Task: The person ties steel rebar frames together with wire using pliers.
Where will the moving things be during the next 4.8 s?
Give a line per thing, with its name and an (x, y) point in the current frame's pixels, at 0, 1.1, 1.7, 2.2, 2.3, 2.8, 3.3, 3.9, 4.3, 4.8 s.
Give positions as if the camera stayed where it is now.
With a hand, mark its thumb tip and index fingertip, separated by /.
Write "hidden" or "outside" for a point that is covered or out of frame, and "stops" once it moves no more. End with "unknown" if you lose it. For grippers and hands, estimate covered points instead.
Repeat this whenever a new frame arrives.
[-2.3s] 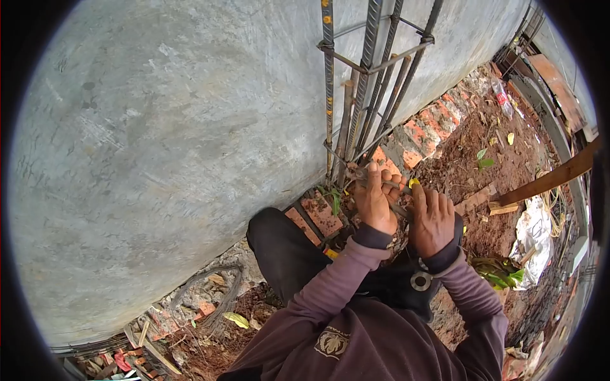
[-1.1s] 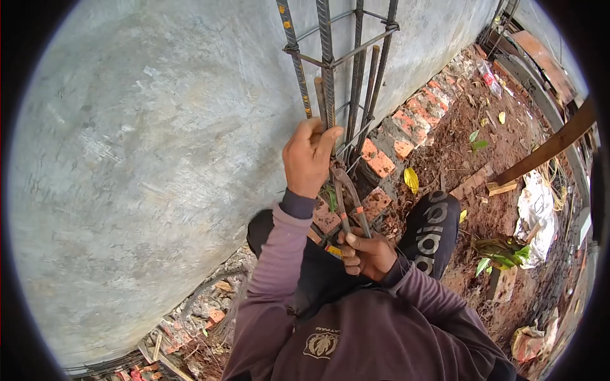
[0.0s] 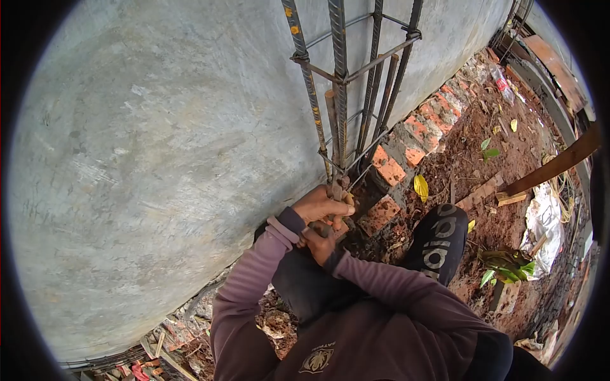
steel pliers with orange-banded handles: (335, 205) (377, 218) (387, 184) (355, 225) (360, 222) (360, 216) (370, 218) (361, 224) (354, 227) (367, 234)
left hand: (352, 209)/(350, 207) (371, 181)/(382, 185) (375, 155)/(388, 167) (363, 191)/(383, 187) (364, 189)/(382, 186) (364, 185)/(378, 179) (372, 182)/(385, 184) (372, 186)/(378, 184) (363, 194)/(366, 191) (357, 225)/(358, 227)
right hand: (302, 233)/(302, 232) (380, 248)/(390, 231) (417, 192)/(422, 185) (358, 267)/(359, 268) (360, 264)/(364, 258) (370, 256)/(376, 251) (382, 249)/(394, 242) (366, 266)/(367, 262) (366, 260)/(359, 257) (369, 267)/(369, 255)

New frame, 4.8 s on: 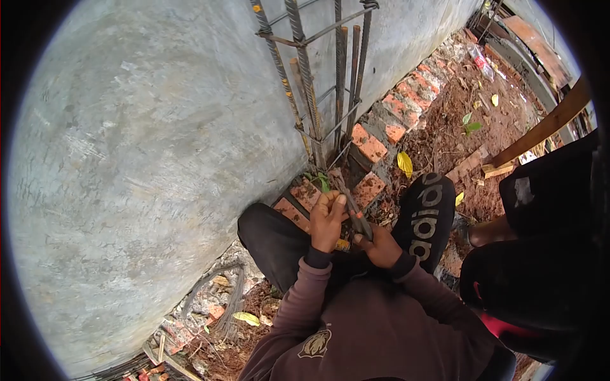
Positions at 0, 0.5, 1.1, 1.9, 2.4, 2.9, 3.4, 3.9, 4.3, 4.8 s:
steel pliers with orange-banded handles: (351, 205) (322, 204) hidden hidden (303, 207) stops
short piece of tie wire: (322, 187) (279, 199) (372, 159) (360, 101) (351, 99) (357, 105) (361, 103) (367, 103) (350, 102) (341, 96)
left hand: (340, 196)/(341, 198) (293, 209)/(295, 209) (368, 160)/(370, 155) (362, 132)/(354, 118) (344, 108)/(341, 105) (361, 117)/(351, 109) (364, 107)/(345, 100) (358, 108)/(344, 100) (354, 105)/(348, 99) (349, 102)/(354, 103)
right hand: (357, 239)/(356, 227) (334, 221)/(343, 205) (377, 167)/(366, 170) (383, 95)/(368, 94) (363, 92)/(360, 96) (362, 98)/(357, 97) (375, 101)/(368, 98) (389, 110)/(385, 107) (364, 99)/(365, 96) (352, 92)/(347, 82)

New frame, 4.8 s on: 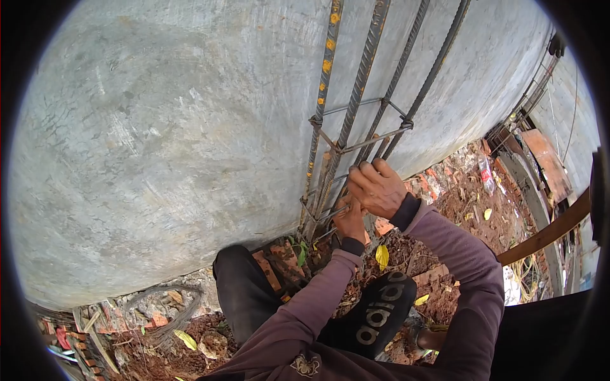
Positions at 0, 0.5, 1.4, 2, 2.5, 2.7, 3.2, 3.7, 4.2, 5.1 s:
short piece of tie wire: (349, 189) (356, 191) (361, 197) (362, 193) (361, 192) (365, 195) stops
left hand: (353, 194)/(357, 196) (352, 189)/(355, 197) (354, 185)/(353, 196) (353, 187)/(354, 197) (365, 202)/(353, 193) (368, 202)/(352, 192) (367, 208)/(353, 196) (367, 214)/(356, 197) (366, 198)/(354, 197) (365, 195)/(354, 192)
right hand: (360, 191)/(359, 181) (368, 189)/(365, 176) (383, 172)/(385, 151) (371, 183)/(370, 181) (368, 185)/(364, 184) (372, 192)/(366, 190) (377, 208)/(374, 192) (376, 198)/(374, 196) (372, 196)/(370, 203) (383, 206)/(385, 215)

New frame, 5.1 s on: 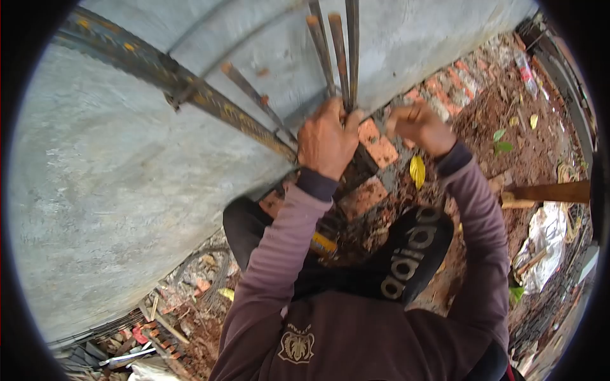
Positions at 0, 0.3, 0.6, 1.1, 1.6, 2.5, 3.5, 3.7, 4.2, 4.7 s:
steel pliers with orange-banded handles: (329, 222) (329, 222) (311, 218) (406, 193) (437, 110) (440, 112) (407, 162) (376, 173) (392, 172) (407, 135)
short piece of tie wire: (360, 113) (363, 110) (366, 111) (367, 110) (371, 110) (376, 107) (367, 110) (367, 112) (365, 114) (357, 114)
left hand: (358, 112)/(341, 110) (361, 116)/(342, 110) (358, 118)/(341, 108) (360, 103)/(340, 106) (362, 95)/(341, 111) (358, 93)/(340, 115) (361, 84)/(339, 114) (357, 87)/(335, 118) (363, 88)/(339, 118) (358, 88)/(336, 120)
right hand: (390, 122)/(395, 135) (364, 180)/(360, 177) (318, 227)/(311, 204) (423, 230)/(421, 222) (469, 120)/(443, 85) (450, 109)/(445, 94) (406, 205)/(403, 195) (355, 212)/(358, 213) (384, 208)/(390, 193) (421, 155)/(414, 147)

